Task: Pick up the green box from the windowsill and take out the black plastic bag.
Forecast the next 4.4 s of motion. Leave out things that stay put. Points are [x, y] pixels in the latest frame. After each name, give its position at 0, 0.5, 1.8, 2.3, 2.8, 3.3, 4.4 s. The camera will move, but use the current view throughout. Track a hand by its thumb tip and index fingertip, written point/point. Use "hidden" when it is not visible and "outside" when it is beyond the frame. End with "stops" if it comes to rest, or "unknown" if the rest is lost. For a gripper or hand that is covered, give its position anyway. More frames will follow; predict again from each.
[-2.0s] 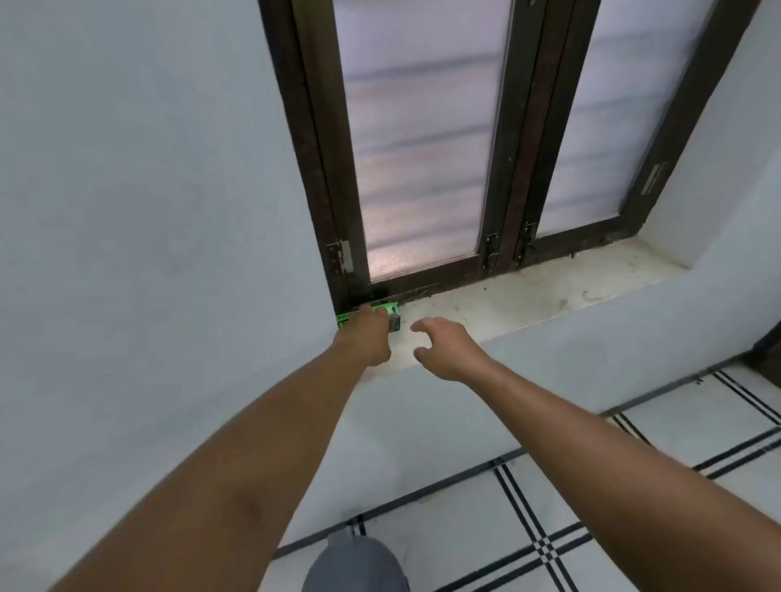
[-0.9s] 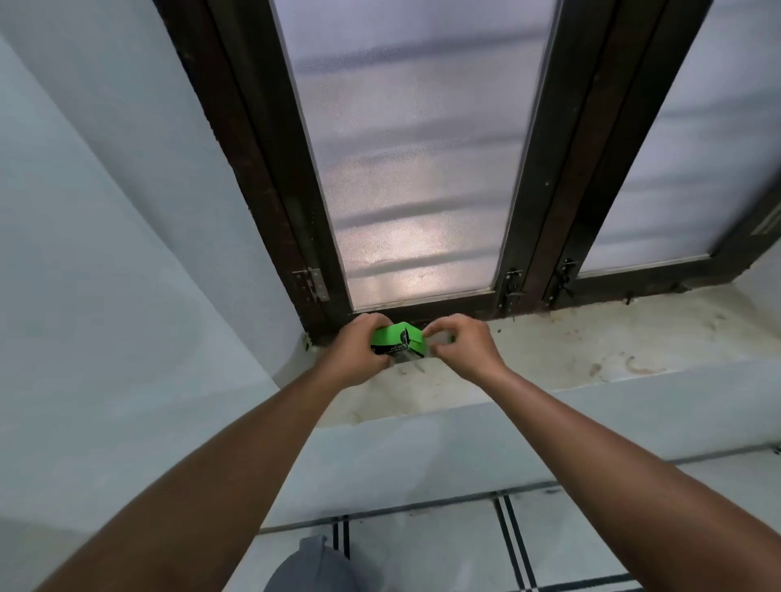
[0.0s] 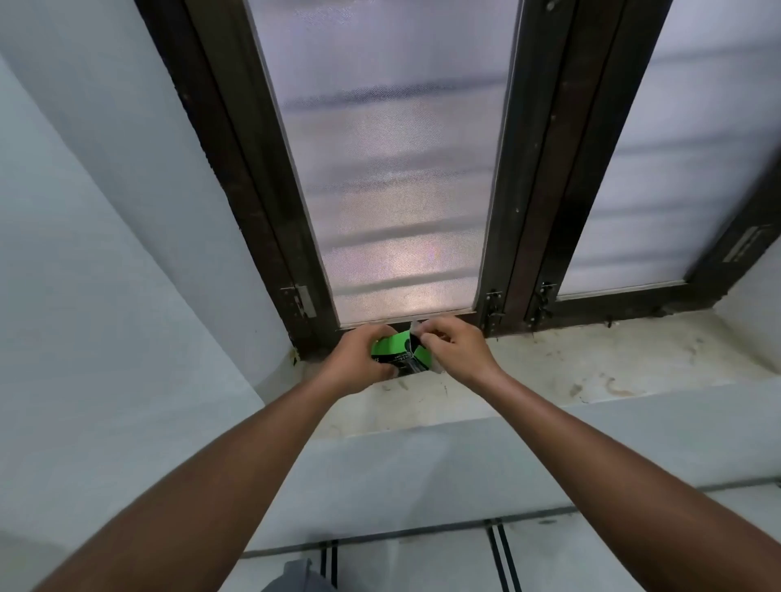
green cardboard box: [390, 349] [394, 348] [391, 368] [399, 361] [391, 355] [384, 360] [351, 389]
black plastic bag: hidden [433, 342] [458, 361] [457, 385] [457, 385] [457, 385] [424, 353]
left hand: [395, 371]/[398, 341] [400, 372]/[405, 336] [398, 386]/[397, 351] [407, 379]/[411, 342] [399, 373]/[404, 334] [391, 378]/[394, 338] [340, 354]/[328, 358]
right hand: [423, 335]/[413, 335] [420, 353]/[423, 356] [475, 349]/[461, 333] [436, 361]/[433, 353] [422, 341]/[421, 336] [417, 352]/[417, 341] [451, 381]/[437, 358]

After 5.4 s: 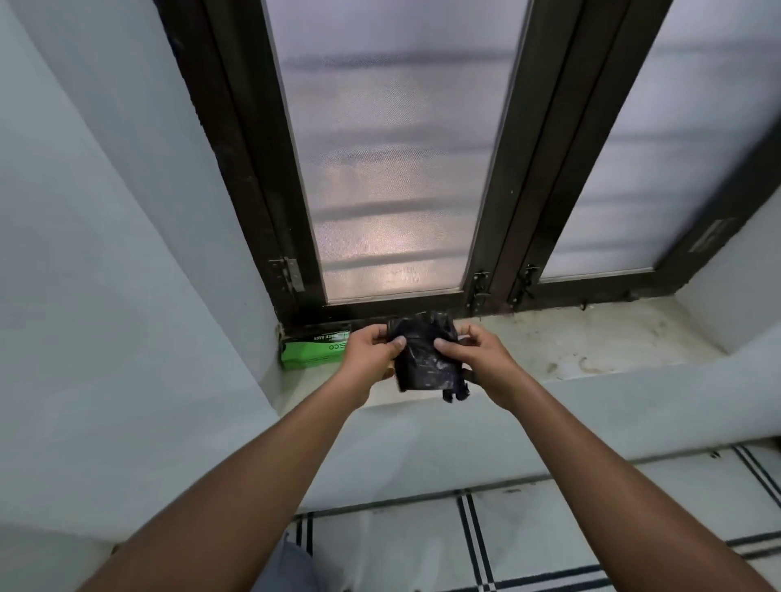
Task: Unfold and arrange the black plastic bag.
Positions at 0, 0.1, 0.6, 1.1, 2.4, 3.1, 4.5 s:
black plastic bag: [426, 355] [426, 370] [410, 459] outside hidden hidden hidden
left hand: [402, 342]/[403, 338] [391, 346]/[398, 338] [396, 338]/[390, 350] [336, 428]/[322, 441] outside outside outside
right hand: [436, 347]/[442, 339] [444, 357]/[444, 342] [427, 380]/[426, 378] [388, 480]/[377, 454] outside outside outside

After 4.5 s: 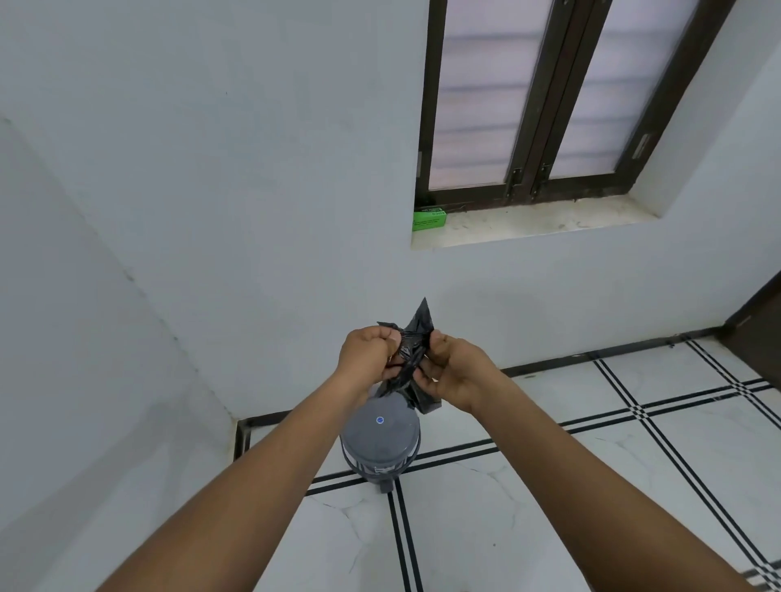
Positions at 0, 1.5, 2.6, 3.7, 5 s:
black plastic bag: [410, 356] [444, 388] [418, 331] [431, 333] [428, 372]
left hand: [394, 344]/[403, 343] [408, 324]/[418, 317] [384, 296]/[411, 312] [400, 336]/[385, 307] [420, 345]/[419, 328]
right hand: [427, 340]/[425, 337] [435, 336]/[432, 324] [439, 316]/[435, 319] [468, 313]/[482, 315] [465, 338]/[461, 306]

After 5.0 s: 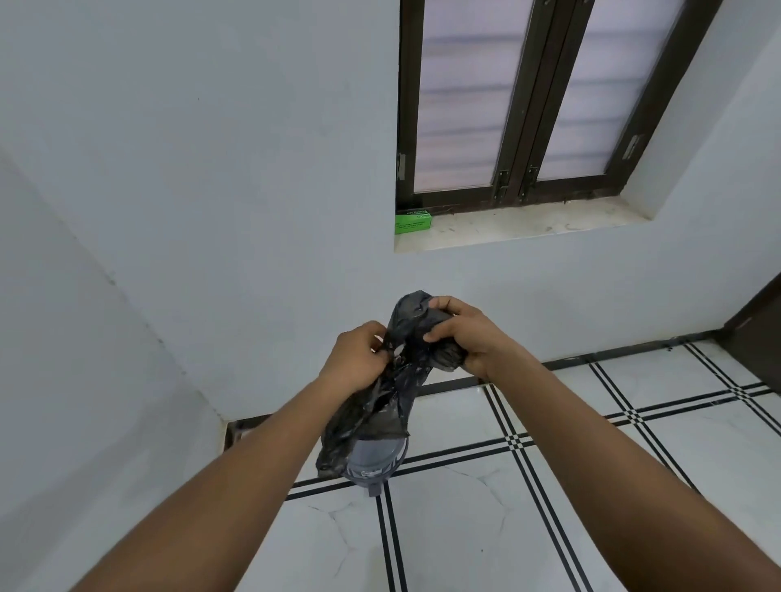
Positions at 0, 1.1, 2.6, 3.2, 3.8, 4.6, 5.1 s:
black plastic bag: [393, 381] [402, 332] [396, 362] [390, 389] [383, 359] [402, 406] [378, 401]
left hand: [386, 353]/[387, 335] [345, 304]/[357, 292] [359, 366]/[348, 338] [343, 374]/[331, 343] [333, 353]/[302, 306] [334, 456]/[332, 428] [312, 406]/[295, 351]
right hand: [429, 347]/[425, 314] [464, 348]/[427, 323] [429, 349]/[431, 346] [427, 380]/[434, 379] [449, 333]/[440, 308] [461, 412]/[460, 406] [438, 372]/[445, 367]

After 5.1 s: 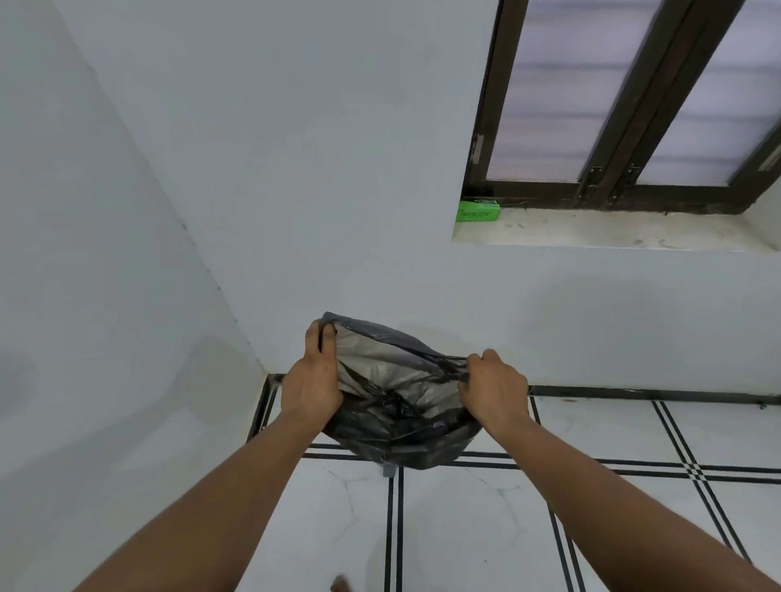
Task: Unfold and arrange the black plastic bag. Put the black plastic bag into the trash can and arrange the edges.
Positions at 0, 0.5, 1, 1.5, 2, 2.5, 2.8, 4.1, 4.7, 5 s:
black plastic bag: [397, 394] [358, 382] [356, 377] [362, 370] [360, 378] [371, 384] [375, 385] [384, 395] stops
left hand: [331, 383]/[324, 326] [323, 376]/[314, 324] [321, 366]/[320, 333] [328, 360]/[329, 333] [327, 374]/[328, 349] [343, 394]/[341, 363] [357, 395]/[350, 367] [345, 385]/[360, 375] [347, 391]/[351, 391] [353, 398]/[350, 389]
right hand: [466, 379]/[475, 375] [422, 379]/[412, 365] [403, 360]/[397, 365] [408, 354]/[399, 352] [397, 365]/[397, 359] [398, 379]/[403, 365] [394, 381]/[398, 374] [409, 374]/[400, 368] [419, 385]/[415, 384] [416, 387]/[418, 387]

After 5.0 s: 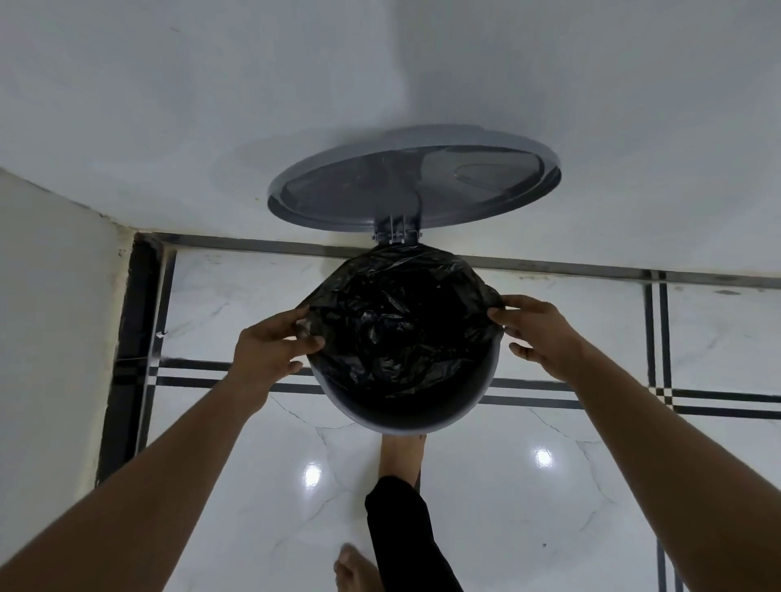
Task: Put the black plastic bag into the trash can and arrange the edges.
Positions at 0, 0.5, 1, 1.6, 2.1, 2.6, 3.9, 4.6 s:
black plastic bag: [400, 321] [404, 326] [404, 327] [404, 328] [406, 334] stops
left hand: [324, 344]/[316, 313] [311, 350]/[312, 329] [302, 366]/[309, 363] [320, 393]/[314, 380] [344, 411]/[320, 383] [358, 419]/[343, 408] [315, 383]/[296, 372] [306, 366]/[320, 367]
right hand: [489, 312]/[490, 306] [502, 319]/[499, 309] [505, 336]/[491, 325] [500, 358]/[493, 352] [489, 387]/[499, 371] [485, 393]/[483, 385] [497, 363]/[493, 346] [508, 332]/[478, 349]

